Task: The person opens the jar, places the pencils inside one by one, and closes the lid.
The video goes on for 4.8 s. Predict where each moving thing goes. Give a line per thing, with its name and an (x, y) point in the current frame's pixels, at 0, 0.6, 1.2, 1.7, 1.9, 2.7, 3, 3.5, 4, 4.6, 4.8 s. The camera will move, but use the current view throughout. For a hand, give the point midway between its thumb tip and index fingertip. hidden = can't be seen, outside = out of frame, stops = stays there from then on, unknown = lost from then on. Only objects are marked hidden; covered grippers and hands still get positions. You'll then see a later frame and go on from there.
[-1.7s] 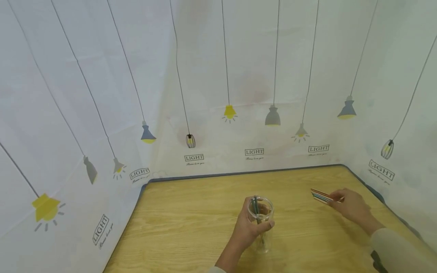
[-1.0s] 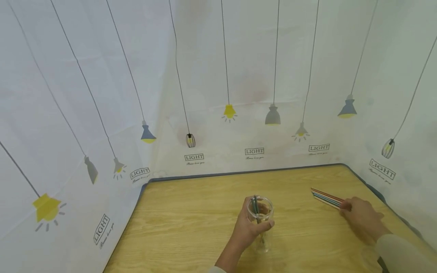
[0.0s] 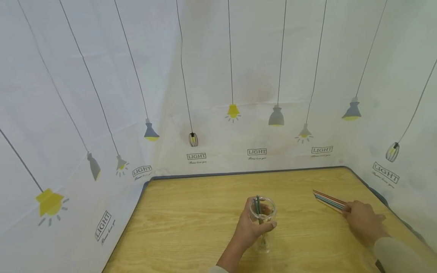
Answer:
yellow pencil: (336, 208) (333, 204) (312, 176) (303, 170) (298, 168) (284, 170) (278, 172) (274, 175) (271, 180) stops
right hand: (337, 210) (328, 195) (307, 175) (297, 168) (293, 168) (280, 172) (275, 174) (271, 177) (269, 181) stops

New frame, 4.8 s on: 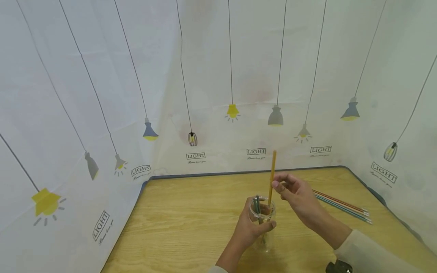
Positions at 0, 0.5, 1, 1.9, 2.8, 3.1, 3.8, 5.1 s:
yellow pencil: (272, 182) (261, 214) stops
right hand: (270, 181) (272, 173) (272, 173) (286, 184) (326, 198) (331, 205) (334, 209) (337, 209)

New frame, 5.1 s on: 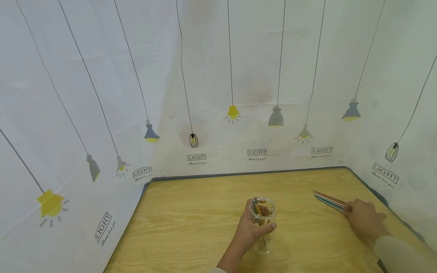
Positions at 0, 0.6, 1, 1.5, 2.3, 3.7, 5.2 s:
green pencil: (338, 206) (338, 205) (329, 198) (316, 189) (295, 177) (271, 182) (262, 212)
right hand: (339, 210) (337, 207) (330, 198) (317, 190) (291, 178) (269, 182) (272, 182)

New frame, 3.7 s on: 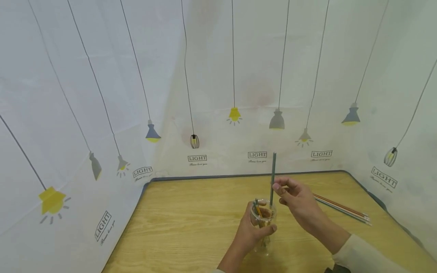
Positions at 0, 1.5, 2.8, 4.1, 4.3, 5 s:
green pencil: (272, 184) (263, 214) hidden hidden hidden hidden
right hand: (270, 183) (274, 184) (301, 185) (336, 212) (337, 214) (342, 215)

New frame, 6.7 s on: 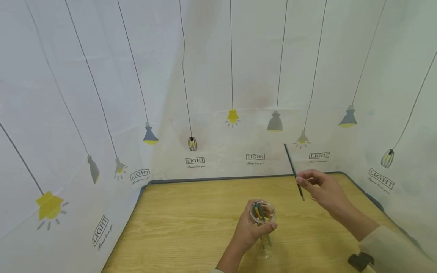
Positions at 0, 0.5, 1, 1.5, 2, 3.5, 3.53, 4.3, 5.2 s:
green pencil: (294, 172) (282, 167) (271, 169) (268, 178) (263, 219) (263, 219) (263, 219) hidden hidden
right hand: (293, 176) (279, 173) (269, 176) (267, 179) (272, 175) (285, 184) (286, 184) (315, 191) (340, 200)

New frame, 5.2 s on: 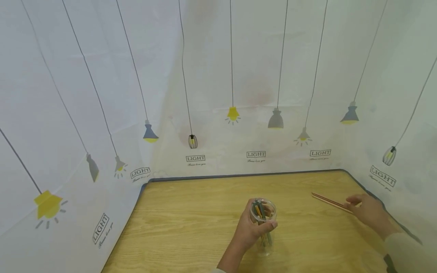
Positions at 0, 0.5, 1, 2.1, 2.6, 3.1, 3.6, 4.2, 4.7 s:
yellow pencil: (337, 206) (337, 206) (337, 206) (335, 209) (333, 210) (330, 208) (302, 176) (276, 163) (263, 177)
right hand: (341, 198) (345, 206) unknown

